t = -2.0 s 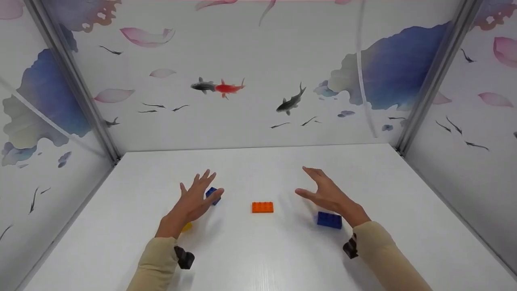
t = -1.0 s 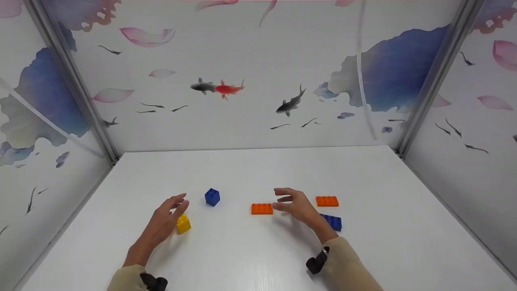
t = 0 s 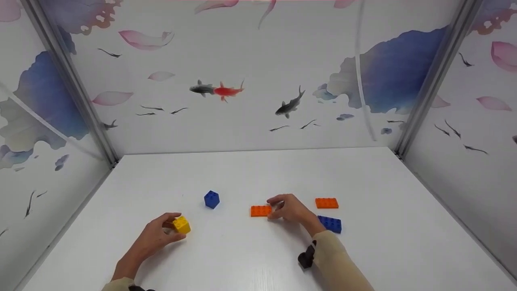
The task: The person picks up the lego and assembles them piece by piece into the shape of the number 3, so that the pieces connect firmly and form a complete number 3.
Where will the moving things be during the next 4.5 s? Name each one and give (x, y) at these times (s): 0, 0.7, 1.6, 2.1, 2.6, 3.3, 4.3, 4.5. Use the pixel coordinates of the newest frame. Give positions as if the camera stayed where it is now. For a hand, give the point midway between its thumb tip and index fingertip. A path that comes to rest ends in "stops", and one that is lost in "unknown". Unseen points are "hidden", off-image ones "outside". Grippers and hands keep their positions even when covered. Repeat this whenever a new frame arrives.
yellow square lego brick: (182, 226) (188, 225) (236, 206) (259, 197) (266, 200) (266, 204) stops
left hand: (189, 225) (192, 225) (240, 205) (262, 197) (267, 199) (268, 203) stops

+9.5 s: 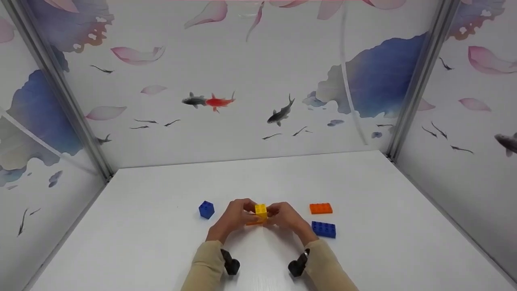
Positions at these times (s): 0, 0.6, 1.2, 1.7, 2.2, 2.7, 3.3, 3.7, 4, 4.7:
right hand: (269, 217) (268, 215) (269, 216) (268, 216) (281, 213) (309, 209) (328, 214) (330, 224) (328, 228) (323, 221)

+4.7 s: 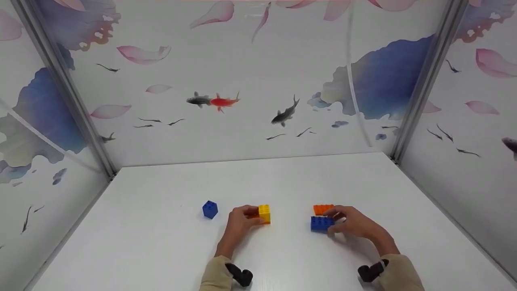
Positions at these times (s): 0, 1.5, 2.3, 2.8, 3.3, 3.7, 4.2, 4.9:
long blue lego brick: (322, 224) (268, 196) (259, 203) (257, 207) stops
left hand: (265, 214) (264, 214) (264, 213) (262, 212) (258, 213) (255, 210) stops
right hand: (328, 223) (276, 196) (267, 202) (266, 204) stops

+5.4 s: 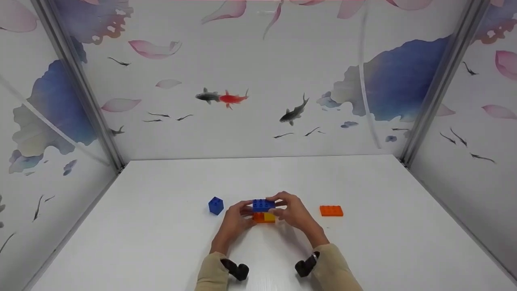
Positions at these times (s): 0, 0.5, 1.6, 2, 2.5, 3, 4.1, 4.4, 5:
blue square lego brick: (216, 205) (216, 205) (216, 205) (216, 205) (216, 205) (216, 205) (217, 206) (219, 203) (233, 194)
left hand: (259, 211) (260, 211) (262, 205) (258, 203) (238, 196) (218, 193) (219, 204) (221, 201) (234, 190)

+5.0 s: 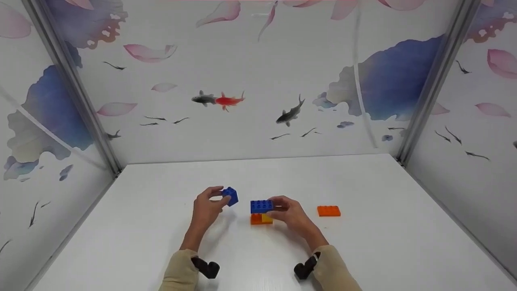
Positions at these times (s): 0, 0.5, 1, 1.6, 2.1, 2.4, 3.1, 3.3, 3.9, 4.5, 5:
blue square lego brick: (230, 196) (252, 195) (266, 197) stops
left hand: (231, 192) (254, 191) (267, 193) (271, 195) (270, 197) (268, 199) (269, 197) stops

